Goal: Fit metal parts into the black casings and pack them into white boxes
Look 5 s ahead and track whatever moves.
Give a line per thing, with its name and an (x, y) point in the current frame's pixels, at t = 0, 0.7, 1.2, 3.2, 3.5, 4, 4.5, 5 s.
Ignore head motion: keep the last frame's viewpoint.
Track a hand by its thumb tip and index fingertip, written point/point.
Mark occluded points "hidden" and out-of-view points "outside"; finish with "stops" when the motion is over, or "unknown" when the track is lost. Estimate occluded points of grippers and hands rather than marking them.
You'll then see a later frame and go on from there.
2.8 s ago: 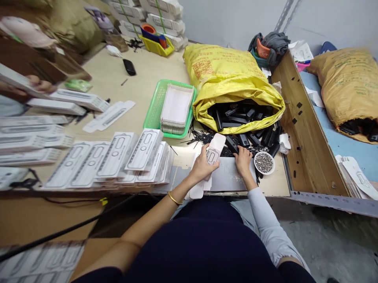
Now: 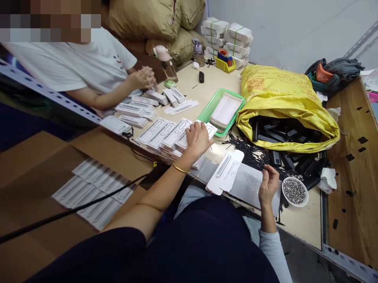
white printed box: (204, 132) (198, 145) stops
white printed box: hidden hidden hidden (232, 166) (232, 166) (228, 168) (232, 166) (245, 175)
black plastic casing: hidden hidden (254, 121) (268, 171) (265, 156) stops
left hand: (213, 139)/(205, 124) (198, 135)/(196, 121) (260, 134)/(254, 120) (262, 165)/(262, 157) (267, 155)/(264, 150) (235, 164)/(235, 150) (239, 168)/(235, 147) (253, 165)/(254, 153)
right hand: (267, 173)/(268, 167) (279, 182)/(278, 178) (292, 186)/(290, 185) (277, 190)/(276, 188) (279, 181)/(273, 178) (292, 180)/(290, 178) (243, 159)/(245, 159) (258, 162)/(257, 159)

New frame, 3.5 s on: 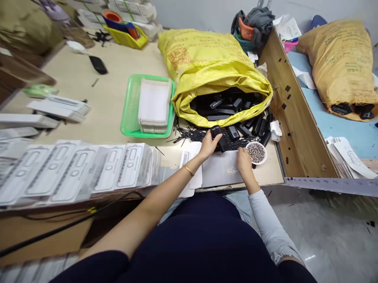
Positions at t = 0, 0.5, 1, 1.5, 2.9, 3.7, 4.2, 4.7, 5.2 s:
white printed box: (189, 167) (186, 170) (189, 166) (201, 170) (200, 146) (204, 150) (221, 148) (215, 151) (218, 154)
black plastic casing: (219, 138) (217, 138) (217, 138) (217, 138) (218, 137) (204, 150) hidden hidden hidden
left hand: (221, 136)/(218, 132) (195, 159)/(189, 145) (198, 163)/(186, 143) (207, 155)/(206, 141) (209, 158)/(200, 143) (207, 158)/(205, 140) (223, 158)/(219, 139) (224, 161)/(218, 141) (225, 161)/(218, 144)
right hand: (242, 153)/(237, 153) (250, 147)/(249, 146) (202, 150)/(203, 150) (214, 148)/(212, 146) (216, 148)/(218, 140) (225, 147)/(225, 148) (245, 136)/(246, 136) (219, 148)/(218, 148) (221, 156)/(219, 148)

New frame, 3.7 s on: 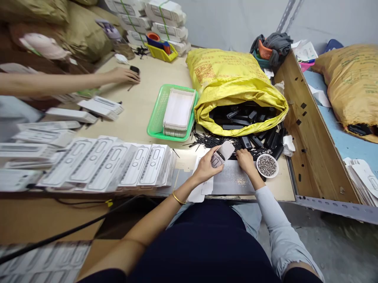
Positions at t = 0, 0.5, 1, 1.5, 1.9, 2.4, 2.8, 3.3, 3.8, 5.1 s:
white printed box: (220, 156) (236, 157) (231, 159) (233, 162) (212, 154) (137, 163) stops
black plastic casing: hidden hidden hidden hidden hidden hidden (255, 139) (244, 131) (242, 150) (229, 152)
small metal pin: hidden hidden hidden hidden hidden hidden hidden hidden (251, 157) (242, 163)
left hand: (222, 165)/(221, 147) (237, 166)/(234, 147) (237, 170)/(233, 149) (238, 170)/(232, 152) (214, 162)/(208, 141) (210, 158)/(212, 148) (246, 141)/(253, 140) (245, 136)/(245, 132) (236, 156)/(236, 147) (229, 148)/(228, 146)
right hand: (237, 155)/(237, 157) (261, 147)/(261, 147) (235, 156)/(233, 156) (236, 165)/(234, 156) (245, 161)/(243, 157) (261, 163)/(261, 160) (264, 167)/(262, 167) (269, 161)/(269, 160) (254, 158)/(256, 158) (242, 164)/(242, 164)

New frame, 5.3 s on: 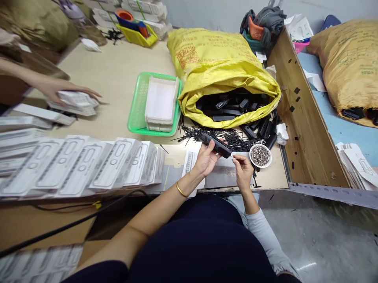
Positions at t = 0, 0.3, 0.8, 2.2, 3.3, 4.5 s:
white printed box: (191, 163) (191, 163) (191, 163) (215, 178) (207, 148) (225, 148)
black plastic casing: (215, 145) (223, 153) (223, 140) (223, 140) (225, 138) (223, 150)
left hand: (214, 140)/(214, 138) (229, 155)/(223, 148) (219, 158)/(215, 143) (225, 158)/(212, 143) (213, 157)/(204, 141) (229, 156)/(224, 136)
right hand: (235, 160)/(235, 158) (251, 158)/(251, 157) (230, 152)/(229, 153) (224, 149)/(225, 150) (227, 147)/(228, 138) (233, 145)/(231, 144)

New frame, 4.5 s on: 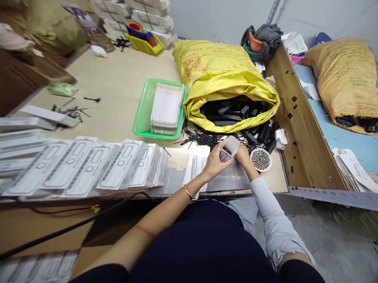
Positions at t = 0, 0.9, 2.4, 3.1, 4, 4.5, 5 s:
white printed box: (228, 150) (233, 160) (137, 157) stops
black plastic casing: hidden hidden hidden (227, 124) (239, 150) (239, 150) (239, 160)
left hand: (232, 158)/(227, 139) (237, 168)/(236, 152) (195, 140)/(195, 129) (219, 130)/(220, 122) (228, 145)/(232, 143) (230, 146)/(231, 145) (239, 159)/(236, 151)
right hand: (235, 148)/(232, 148) (236, 151)/(237, 148) (258, 159)/(257, 159) (262, 157)/(262, 157) (248, 157)/(247, 158) (246, 159)/(244, 160) (261, 164)/(261, 162)

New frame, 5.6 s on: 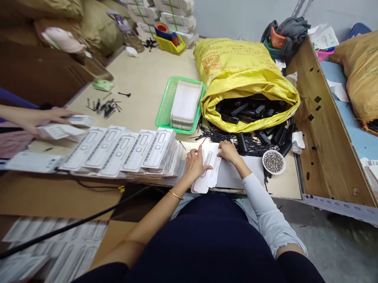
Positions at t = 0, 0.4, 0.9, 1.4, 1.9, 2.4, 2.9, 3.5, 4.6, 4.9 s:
white printed box: (206, 167) (222, 175) (233, 174) (231, 173) (228, 178) (240, 186) (221, 149) (236, 149) (244, 151) (238, 158)
black plastic casing: (242, 143) (242, 143) (242, 143) (242, 143) (242, 143) (242, 143) (257, 139) (235, 150) hidden hidden
left hand: (211, 166)/(202, 146) (227, 157)/(236, 161) (244, 155)/(236, 146) (241, 159)/(229, 141) (240, 163)/(233, 144) (236, 189)/(242, 176) (224, 156)/(221, 143) (237, 158)/(232, 141) (247, 160)/(242, 142) (246, 164)/(242, 146)
right hand: (218, 155)/(218, 150) (241, 152)/(244, 152) (249, 151)/(247, 151) (244, 150)/(241, 151) (246, 157)/(239, 157) (240, 158)/(237, 156) (256, 147)/(256, 140) (238, 148)/(236, 148) (250, 147)/(251, 137) (243, 153)/(244, 148)

